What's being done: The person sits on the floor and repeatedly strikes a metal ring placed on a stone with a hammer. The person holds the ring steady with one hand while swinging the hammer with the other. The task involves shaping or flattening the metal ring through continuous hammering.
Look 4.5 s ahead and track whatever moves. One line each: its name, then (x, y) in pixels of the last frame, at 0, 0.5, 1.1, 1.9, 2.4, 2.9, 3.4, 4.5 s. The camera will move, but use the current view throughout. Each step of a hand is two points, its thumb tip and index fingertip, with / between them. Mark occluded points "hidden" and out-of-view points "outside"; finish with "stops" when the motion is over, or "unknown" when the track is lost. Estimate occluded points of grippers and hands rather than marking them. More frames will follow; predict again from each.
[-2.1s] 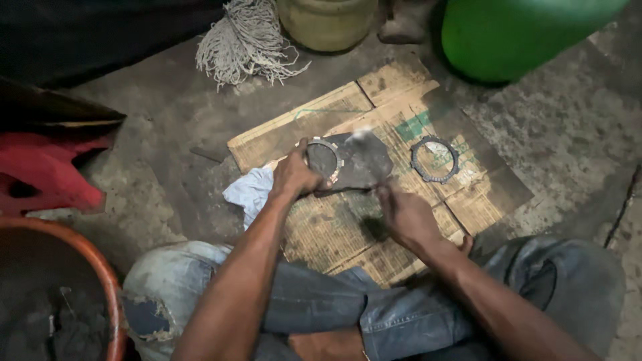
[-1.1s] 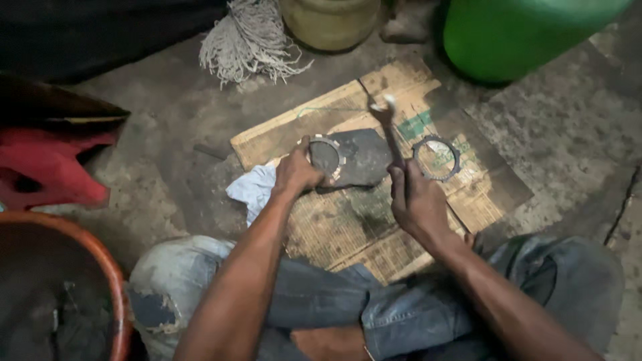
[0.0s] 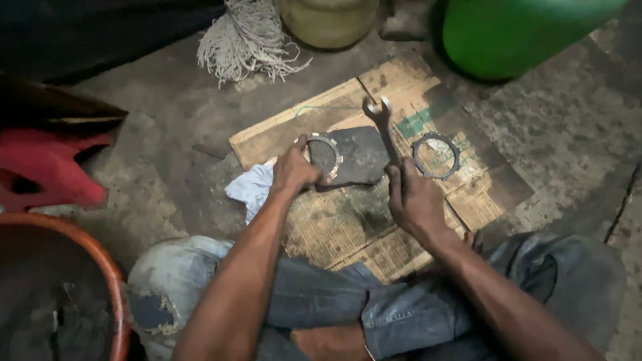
steel open-ended wrench: (389, 146) (364, 176) (362, 172) (369, 164) (371, 165) (368, 167) (364, 165) (384, 134)
right hand: (394, 175)/(397, 175) (375, 203)/(385, 194) (377, 193)/(382, 190) (380, 187)/(387, 181) (379, 186)/(382, 188) (378, 190)/(385, 184) (371, 188)/(378, 187) (386, 153)/(387, 153)

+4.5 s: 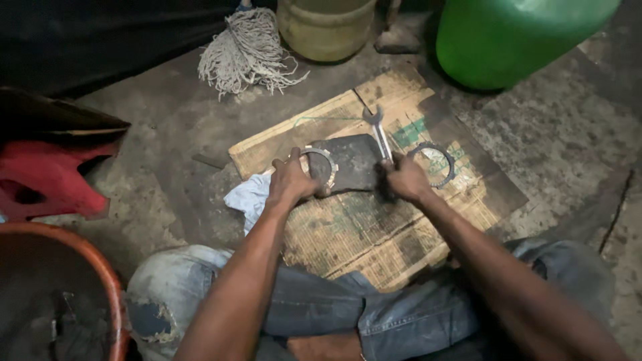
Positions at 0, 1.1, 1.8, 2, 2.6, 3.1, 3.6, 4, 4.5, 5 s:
steel open-ended wrench: (382, 142) (358, 175) (361, 171) (350, 181) (352, 175) (365, 170) (350, 181) (350, 178) (360, 173) (360, 170)
left hand: (325, 183)/(295, 147) (322, 189)/(280, 150) (321, 188)/(279, 149) (322, 186)/(280, 147) (322, 185)/(281, 148) (317, 181)/(280, 148) (320, 184)/(284, 149) (314, 182)/(284, 151) (319, 186)/(283, 153) (319, 186)/(279, 152)
right hand: (384, 161)/(385, 162) (360, 205)/(371, 198) (370, 190)/(371, 193) (356, 194)/(363, 201) (360, 192)/(368, 200) (370, 185)/(374, 191) (358, 196)/(367, 201) (360, 192)/(364, 194) (364, 189)/(368, 192) (370, 188)/(371, 193)

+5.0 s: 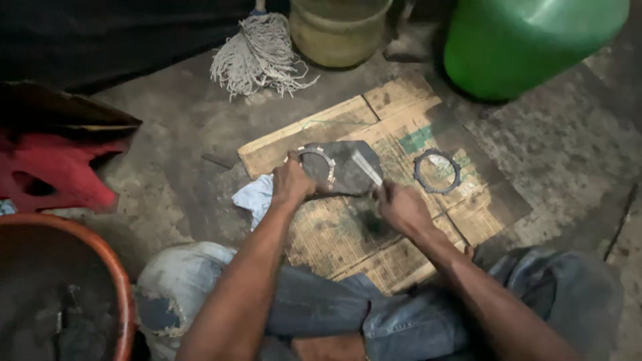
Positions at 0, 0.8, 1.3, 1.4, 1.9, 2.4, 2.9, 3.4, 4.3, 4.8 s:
steel open-ended wrench: (369, 172) (370, 174) (365, 176) (369, 165) (352, 186) (360, 178) (355, 180) (355, 186) (361, 175) (356, 183)
right hand: (379, 191)/(379, 196) (373, 190)/(379, 196) (375, 194)/(375, 197) (377, 187)/(380, 187) (367, 202)/(373, 207) (368, 197)/(373, 200) (367, 198)/(374, 204) (363, 212)/(374, 211) (370, 197)/(376, 197) (367, 204)/(376, 204)

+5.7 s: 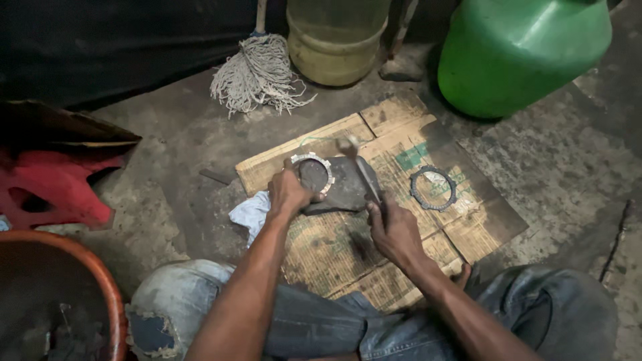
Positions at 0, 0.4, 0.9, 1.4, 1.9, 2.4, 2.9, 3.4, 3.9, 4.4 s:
steel open-ended wrench: (367, 180) (371, 170) (387, 163) (353, 200) (368, 185) (381, 163) (355, 193) (364, 179) (379, 165) (353, 193)
left hand: (322, 198)/(286, 162) (323, 198)/(293, 168) stops
right hand: (372, 208)/(375, 204) (382, 197)/(382, 194) (385, 192)/(381, 201) (362, 219)/(370, 217) (374, 206)/(381, 199) (385, 192)/(382, 191) (369, 221)/(371, 211) (373, 201)/(378, 199) (381, 191)/(381, 190) (362, 209)/(371, 212)

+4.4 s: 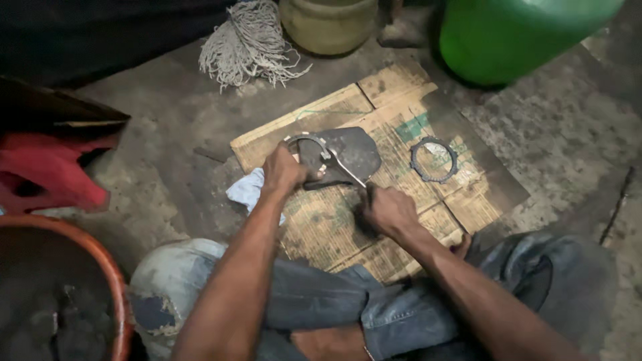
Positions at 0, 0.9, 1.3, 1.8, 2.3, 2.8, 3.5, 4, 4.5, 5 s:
steel open-ended wrench: (350, 173) (375, 138) (372, 147) (347, 174) (369, 157) (374, 154) (370, 144) (344, 173) (363, 147) (356, 164)
right hand: (360, 190)/(369, 192) (382, 169)/(382, 171) (377, 171)/(376, 173) (363, 200)/(365, 191) (375, 177)/(381, 166) (372, 174)/(373, 171) (371, 172)/(374, 167) (358, 194)/(365, 191) (372, 174)/(375, 176) (361, 185)/(368, 178)

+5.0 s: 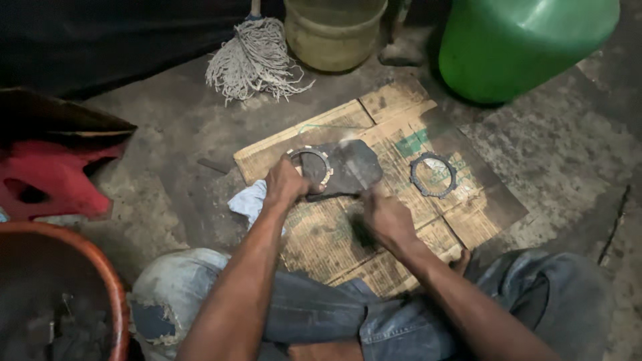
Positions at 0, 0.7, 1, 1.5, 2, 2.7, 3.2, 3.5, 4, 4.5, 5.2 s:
steel open-ended wrench: (359, 175) (383, 165) (382, 146) (357, 182) (359, 177) (357, 176) (375, 152) (369, 165) (369, 166) (352, 185) (353, 187)
left hand: (320, 189)/(290, 159) (320, 187)/(292, 163) (319, 188)/(290, 161) (315, 185)/(290, 161) (319, 187)/(290, 160) (319, 188)/(290, 157) (318, 189)/(289, 163) (319, 189)/(288, 161) (318, 188)/(291, 159) (324, 192)/(271, 155) (328, 196)/(294, 152)
right hand: (363, 196)/(370, 189) (378, 185)/(378, 183) (387, 176)/(382, 176) (362, 205)/(369, 198) (367, 194)/(373, 195) (369, 195)/(372, 191) (379, 178)/(379, 181) (376, 187)/(380, 185) (371, 190)/(369, 188) (360, 207)/(367, 204) (359, 207)/(368, 209)

